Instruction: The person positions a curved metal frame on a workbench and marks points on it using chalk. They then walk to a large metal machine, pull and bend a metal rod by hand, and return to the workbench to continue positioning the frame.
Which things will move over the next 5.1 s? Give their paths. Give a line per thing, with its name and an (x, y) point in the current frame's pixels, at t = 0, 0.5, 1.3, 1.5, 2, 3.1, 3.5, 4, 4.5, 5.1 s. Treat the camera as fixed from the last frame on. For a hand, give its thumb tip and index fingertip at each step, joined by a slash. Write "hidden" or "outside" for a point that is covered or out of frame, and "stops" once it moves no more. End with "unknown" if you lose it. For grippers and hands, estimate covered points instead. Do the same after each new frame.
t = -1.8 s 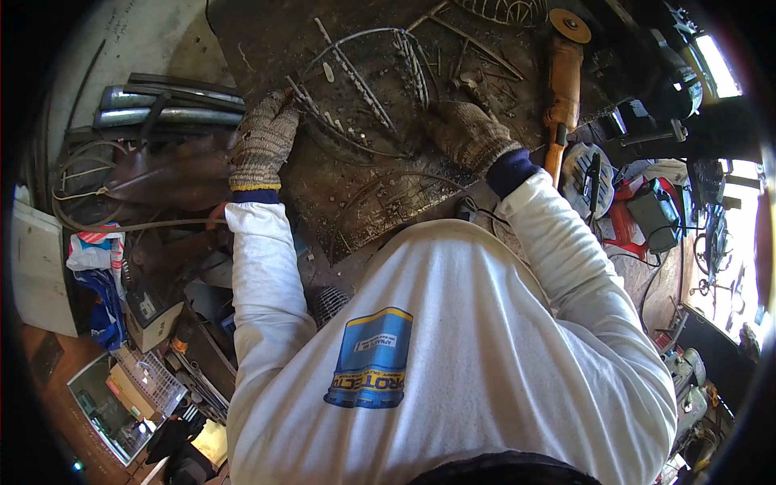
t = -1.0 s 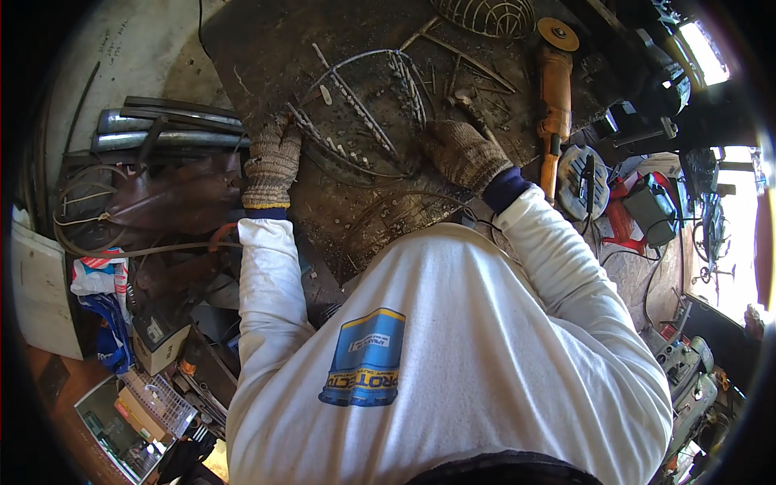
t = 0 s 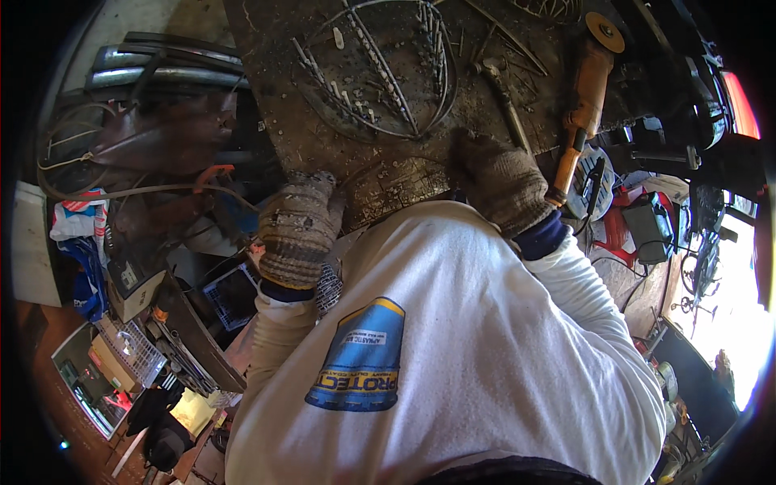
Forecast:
curved metal rod: (398, 159) (375, 120) (358, 23) (366, 24) (364, 34) stops
left hand: (338, 196)/(326, 180) (310, 178)/(297, 153) (289, 105)/(281, 90) (298, 95)/(291, 84) (295, 98)/(291, 82) (296, 101)/(289, 83) (299, 100)/(290, 82) (296, 98)/(292, 85) (289, 102)/(284, 89) (293, 104)/(286, 89)
right hand: (455, 162)/(460, 132) (464, 132)/(453, 93) (443, 20)/outside (448, 17)/(441, 1) (442, 23)/(442, 10) (444, 22)/(441, 8) (447, 24)/(451, 10) (446, 27)/(444, 8) (458, 27)/(455, 12) (456, 24)/(457, 7)

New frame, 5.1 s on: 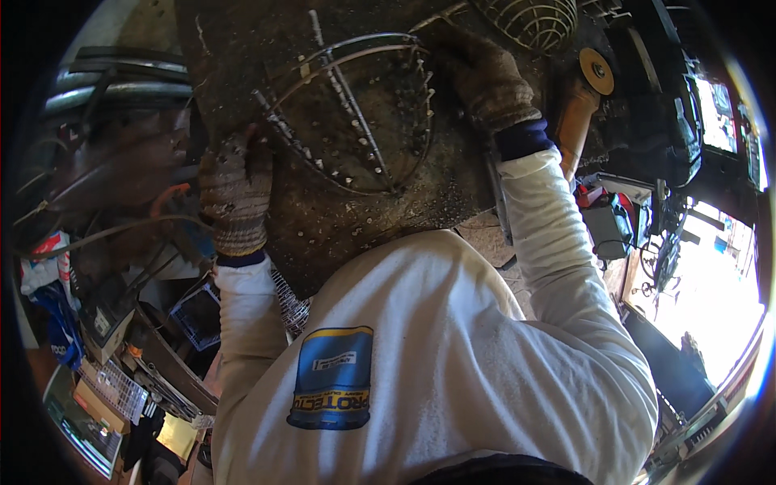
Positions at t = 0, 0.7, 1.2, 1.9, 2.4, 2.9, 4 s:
curved metal rod: (336, 62) (347, 53) (347, 53) (344, 58) (343, 59) (340, 57) (337, 31)
left hand: (253, 147)/(244, 129) (206, 160)/(202, 140) (245, 153)/(238, 138) (265, 135)/(262, 117) (267, 136)/(262, 117) (260, 134)/(256, 116) (263, 213)/(253, 197)
right hand: (437, 53)/(439, 31) (509, 59)/(508, 42) (469, 57)/(465, 35) (440, 55)/(433, 35) (430, 52)/(432, 31) (443, 49)/(442, 28) (552, 130)/(547, 102)

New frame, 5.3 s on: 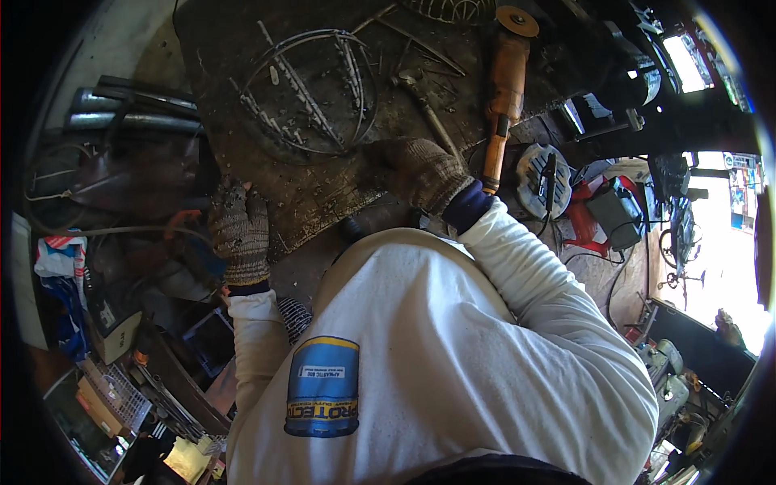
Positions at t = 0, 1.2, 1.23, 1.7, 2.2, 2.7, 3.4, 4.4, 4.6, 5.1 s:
curved metal rod: (298, 41) (294, 25) (292, 22) (301, 51) (302, 47) (304, 50) (293, 52) (303, 47) (304, 55) (302, 60)
left hand: (256, 197)/(246, 184) (248, 60)/(232, 61) (247, 60)/(230, 61) (258, 77)/(243, 79) (254, 74)/(241, 74) (259, 76)/(246, 73) (231, 83)/(218, 74) (256, 80)/(239, 74) (259, 89)/(243, 84) (237, 91)/(230, 79)
right hand: (367, 178)/(368, 153) (436, 202)/(422, 171) (435, 202)/(423, 173) (433, 204)/(417, 172) (431, 201)/(415, 169) (430, 200)/(413, 171) (430, 206)/(413, 179) (425, 206)/(411, 172) (421, 205)/(406, 171) (420, 199)/(403, 171)

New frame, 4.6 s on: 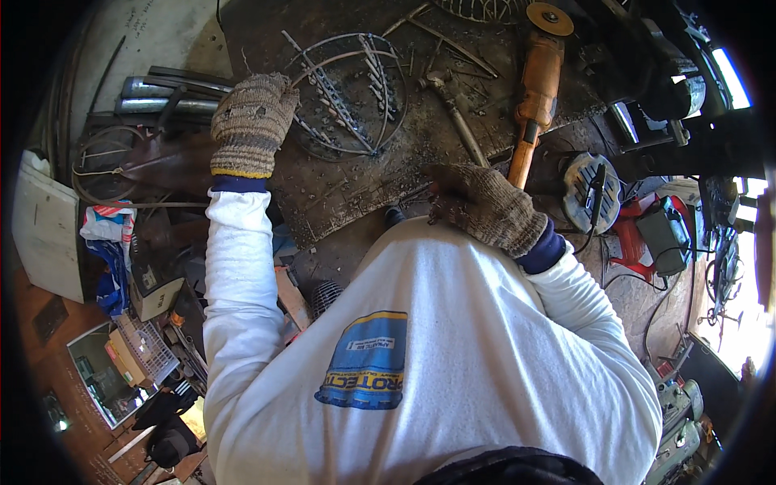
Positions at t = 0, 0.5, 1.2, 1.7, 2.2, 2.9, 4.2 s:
left hand: (292, 90)/(279, 85) (272, 92)/(265, 80) (258, 114)/(253, 100) (275, 132)/(270, 119) (279, 142)/(273, 129) (281, 129)/(276, 116) (289, 89)/(274, 85)
right hand: (440, 208)/(428, 173) (437, 203)/(425, 173) (428, 210)/(414, 184) (422, 203)/(406, 176) (412, 203)/(403, 177) (405, 207)/(393, 174) (433, 206)/(421, 179)

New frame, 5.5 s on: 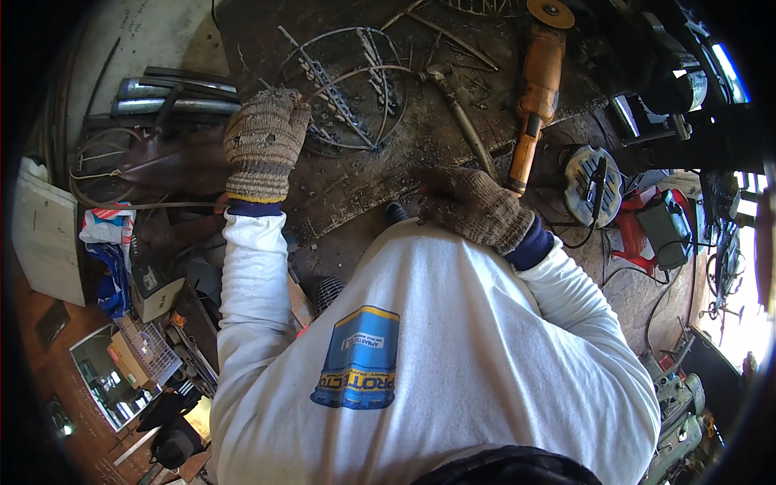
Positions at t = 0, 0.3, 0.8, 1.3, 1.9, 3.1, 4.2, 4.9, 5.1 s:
curved metal rod: (356, 72) (340, 82) (340, 82) (341, 82) (234, 26) hidden hidden hidden hidden
left hand: (301, 107)/(291, 96) (257, 115)/(251, 102) (271, 132)/(268, 118) (291, 132)/(281, 127) (229, 77)/(224, 75) (252, 104)/(248, 96) (504, 197)/(505, 170) (543, 184)/(556, 171) (579, 241)/(593, 233)
right hand: (431, 206)/(415, 173) (430, 206)/(416, 173) (425, 206)/(410, 176) (420, 200)/(407, 169) (417, 204)/(411, 181) (529, 268)/(531, 239) (529, 312)/(530, 311) (507, 344)/(510, 342) (504, 348)/(503, 344)

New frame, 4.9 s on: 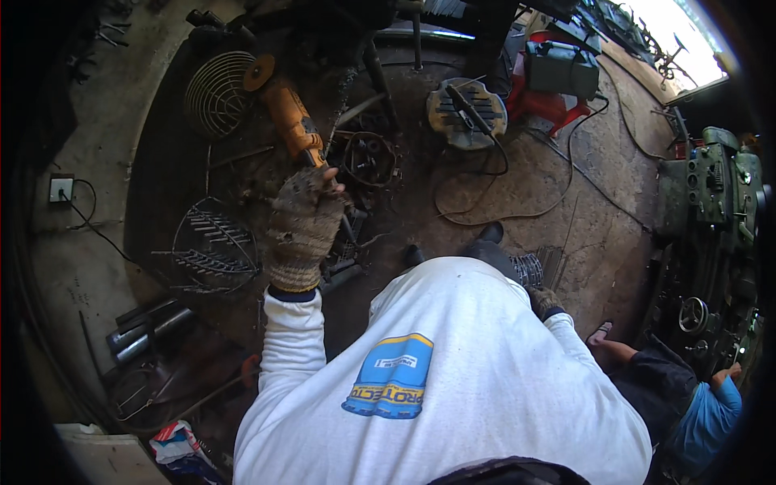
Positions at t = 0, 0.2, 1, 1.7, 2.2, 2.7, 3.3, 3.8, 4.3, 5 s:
left hand: (338, 193)/(334, 176) (415, 187)/(416, 169) (484, 195)/(474, 191) (593, 113)/(583, 109) (676, 83)/(676, 79) outside (564, 5)/(552, 5) outside outside outside
right hand: (524, 291)/(528, 286) (525, 297)/(524, 293) (576, 298)/(573, 304) (633, 208)/(628, 219) (643, 204)/(642, 206) (670, 122)/(669, 127) (658, 85)/(657, 91) (637, 42)/(637, 46) outside outside

